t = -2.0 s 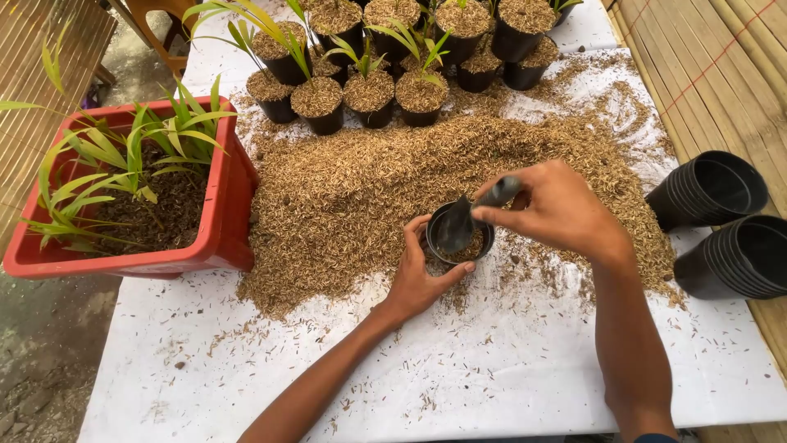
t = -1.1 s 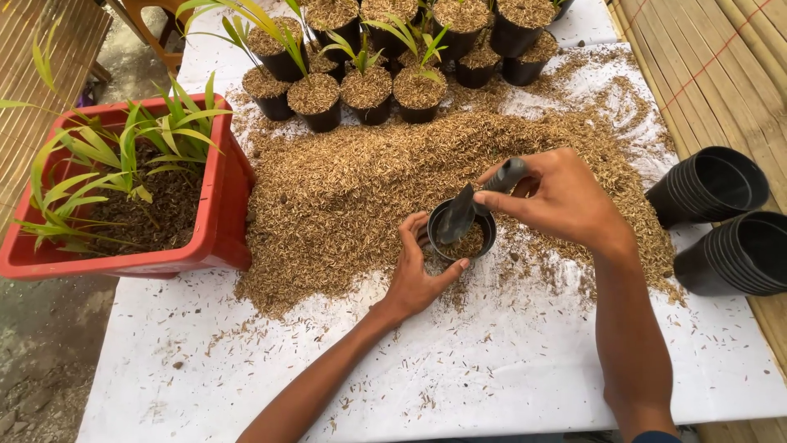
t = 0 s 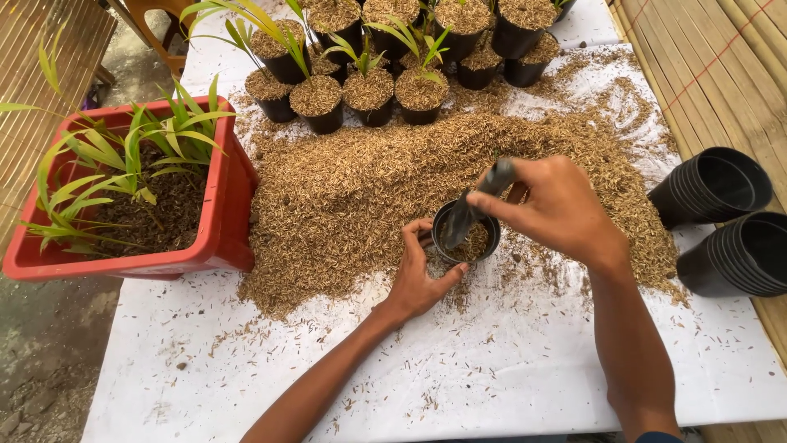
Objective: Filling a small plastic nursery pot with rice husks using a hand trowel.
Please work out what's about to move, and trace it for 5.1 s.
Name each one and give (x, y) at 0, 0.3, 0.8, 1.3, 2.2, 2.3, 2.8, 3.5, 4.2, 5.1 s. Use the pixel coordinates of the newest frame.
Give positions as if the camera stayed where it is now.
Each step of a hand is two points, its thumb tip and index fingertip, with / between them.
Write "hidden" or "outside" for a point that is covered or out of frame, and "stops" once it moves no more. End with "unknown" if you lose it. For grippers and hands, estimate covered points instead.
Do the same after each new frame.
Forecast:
dark grey hand trowel: (473, 204) (477, 206) (485, 185) (486, 202) (496, 199) (492, 204) (480, 205) (471, 209) (494, 202) (550, 177)
left hand: (470, 271)/(436, 227) (465, 269)/(437, 210) (472, 272)/(438, 214) (476, 279)/(435, 217) (472, 272)/(445, 221) (473, 271)/(445, 221) (472, 268)/(441, 216) (471, 268)/(434, 208) (468, 270)/(440, 232) (467, 275)/(443, 234)
right hand: (475, 201)/(483, 193) (480, 211)/(483, 202) (491, 173)/(500, 176) (482, 193)/(494, 193) (485, 185)/(508, 191) (483, 189)/(505, 195) (475, 207)/(493, 208) (476, 203)/(485, 201) (496, 201)/(503, 196) (577, 146)/(582, 146)

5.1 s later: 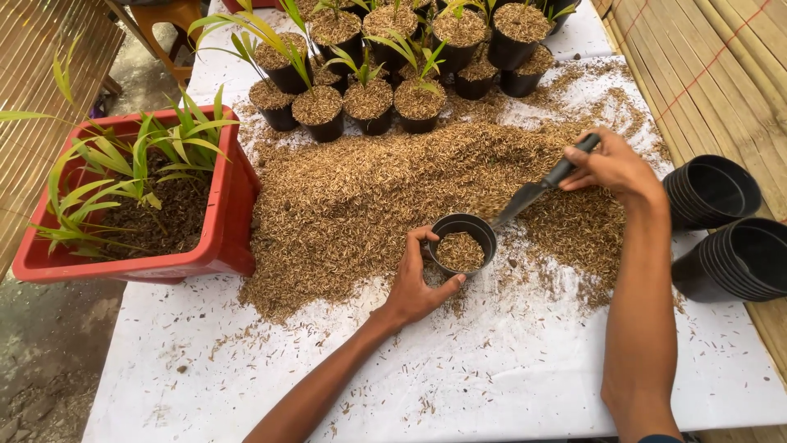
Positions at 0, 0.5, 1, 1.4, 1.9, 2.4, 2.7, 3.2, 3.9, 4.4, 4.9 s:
dark grey hand trowel: (544, 185) (520, 174) (541, 168) (521, 189) (541, 183) (551, 169) (511, 181) (517, 171) (548, 162) (553, 164) (553, 167)
left hand: (462, 279)/(439, 240) (462, 281)/(438, 233) (460, 282)/(444, 221) (468, 281)/(436, 227) (455, 275)/(440, 219) (453, 277)/(435, 235) (453, 292)/(442, 224) (469, 288)/(438, 225) (477, 285)/(436, 215) stops
right hand: (569, 155)/(573, 155) (552, 156)/(549, 143) (574, 144)/(582, 140) (555, 158)/(548, 149) (587, 148)/(586, 141) (587, 140)/(589, 136) (538, 153)/(536, 146) (551, 147)/(550, 133) (587, 130)/(585, 117) (592, 133)/(593, 119) (590, 135)/(593, 126)

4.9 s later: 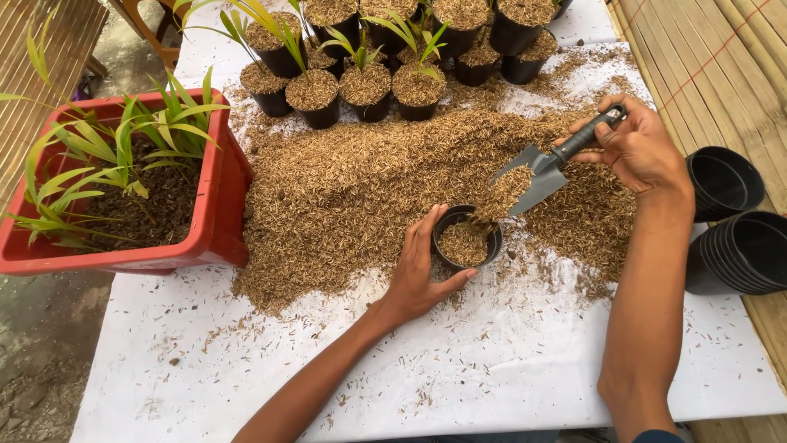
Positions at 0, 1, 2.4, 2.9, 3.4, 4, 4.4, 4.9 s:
dark grey hand trowel: (557, 158) (592, 153) (541, 163) (533, 171) (530, 172) (534, 167) (573, 156) (532, 208)
small black plastic nursery pot: (466, 239) (469, 238) (467, 243) (469, 243) (472, 239) (471, 241) (470, 237) (419, 229)
left hand: (476, 274)/(440, 207) (473, 274)/(449, 223) (477, 285)/(443, 226) (475, 279)/(446, 214) (474, 277)/(447, 218) (473, 275)/(450, 228) (470, 271)/(446, 244) (420, 257)/(389, 245)
right hand: (596, 126)/(600, 115) (638, 114)/(646, 102) (575, 125)/(580, 119) (564, 133)/(571, 124) (567, 139)/(570, 126) (573, 133)/(581, 123) (611, 112)/(618, 97) (542, 164)/(538, 159)

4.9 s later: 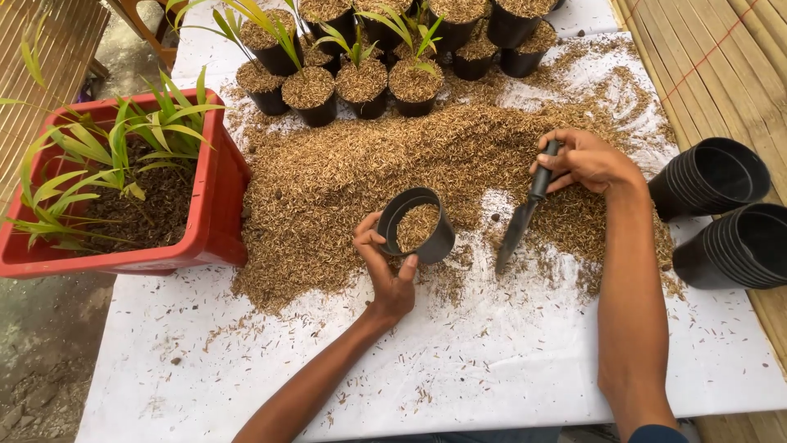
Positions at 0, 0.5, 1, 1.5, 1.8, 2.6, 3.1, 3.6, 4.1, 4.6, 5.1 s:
dark grey hand trowel: (531, 203) (494, 177) (528, 154) (529, 171) (530, 174) (524, 175) (526, 176) (563, 153) (508, 167) (520, 154) (540, 168)
small black plastic nursery pot: (416, 226) (469, 258) (467, 238) stops
left hand: (416, 255)/(385, 243) (464, 297)/(438, 266) (467, 275)/(442, 252) (464, 268)/(445, 232) (469, 275)/(442, 245) (471, 281)/(439, 219) (457, 277)/(438, 225) (461, 275)/(445, 220) (466, 281)/(443, 225) (448, 279)/(445, 216) (474, 275)/(437, 220)
right hand: (540, 158)/(536, 153) (522, 144)/(530, 133) (565, 125)/(585, 113) (559, 136)/(573, 122) (559, 140)/(575, 126) (555, 139)/(569, 123) (558, 135)/(569, 122) (600, 115)/(604, 102) (541, 137)/(547, 126) (554, 126)/(563, 111) (567, 126)/(576, 115)

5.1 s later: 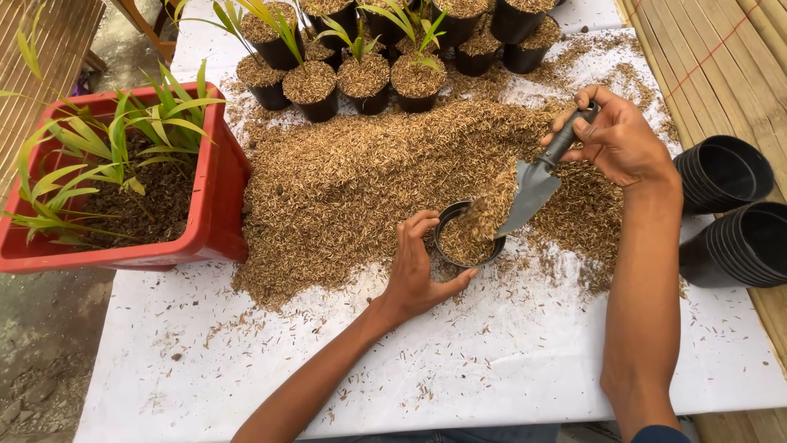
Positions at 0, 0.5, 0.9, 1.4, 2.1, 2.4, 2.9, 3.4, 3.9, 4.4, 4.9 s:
dark grey hand trowel: (544, 165) (536, 168) (535, 169) (566, 150) (522, 159) (530, 150) (531, 168) (535, 168) (579, 141) (502, 162) (515, 152)
left hand: (476, 272)/(440, 217) (468, 271)/(443, 220) (471, 271)/(440, 220) (477, 273)/(440, 222) (475, 275)/(443, 212) (469, 277)/(445, 206) (479, 276)/(438, 206) (477, 275)/(441, 209) (477, 273)/(458, 235) (476, 273)/(452, 231) (469, 276)/(445, 228)
right hand: (572, 122)/(581, 111) (565, 124)/(575, 114) (564, 128)/(575, 115) (615, 113)/(621, 101) (555, 134)/(566, 120) (568, 120)/(584, 108) (556, 123)/(577, 111) (560, 123)/(577, 109) (623, 104)/(638, 92) (539, 132)/(546, 118) (556, 120)/(570, 110)

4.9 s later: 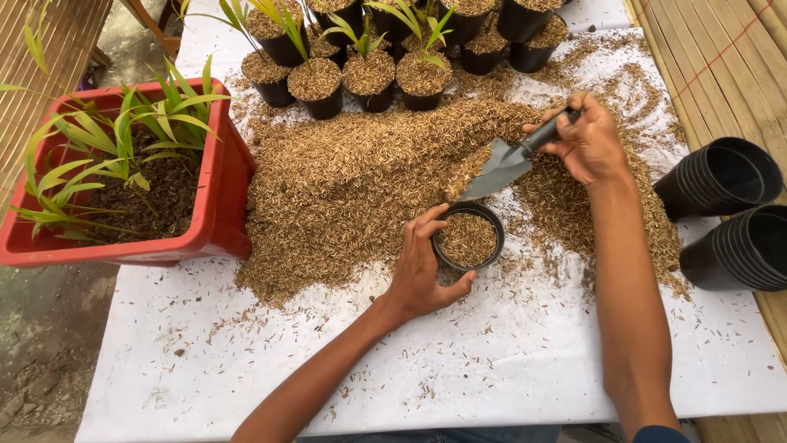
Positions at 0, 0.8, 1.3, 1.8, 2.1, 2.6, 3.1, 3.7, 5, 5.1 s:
dark grey hand trowel: (521, 151) (494, 193) (475, 210) (483, 203) (478, 209) (478, 206) (483, 216) (499, 200) (507, 210) (498, 210)
left hand: (474, 275)/(450, 227) (477, 275)/(445, 208) (476, 277)/(445, 210) (478, 276)/(447, 207) (478, 276)/(446, 207) (479, 277)/(444, 206) (479, 278)/(440, 206) (478, 274)/(449, 220) (479, 278)/(466, 244) (479, 276)/(465, 246)
right hand: (563, 119)/(577, 110) (507, 161)/(497, 139) (484, 220)/(483, 201) (484, 204)/(497, 194) (485, 212)/(491, 199) (485, 210)/(489, 196) (493, 225)/(489, 212) (505, 192)/(510, 188) (507, 202)/(518, 201) (495, 203)/(505, 205)

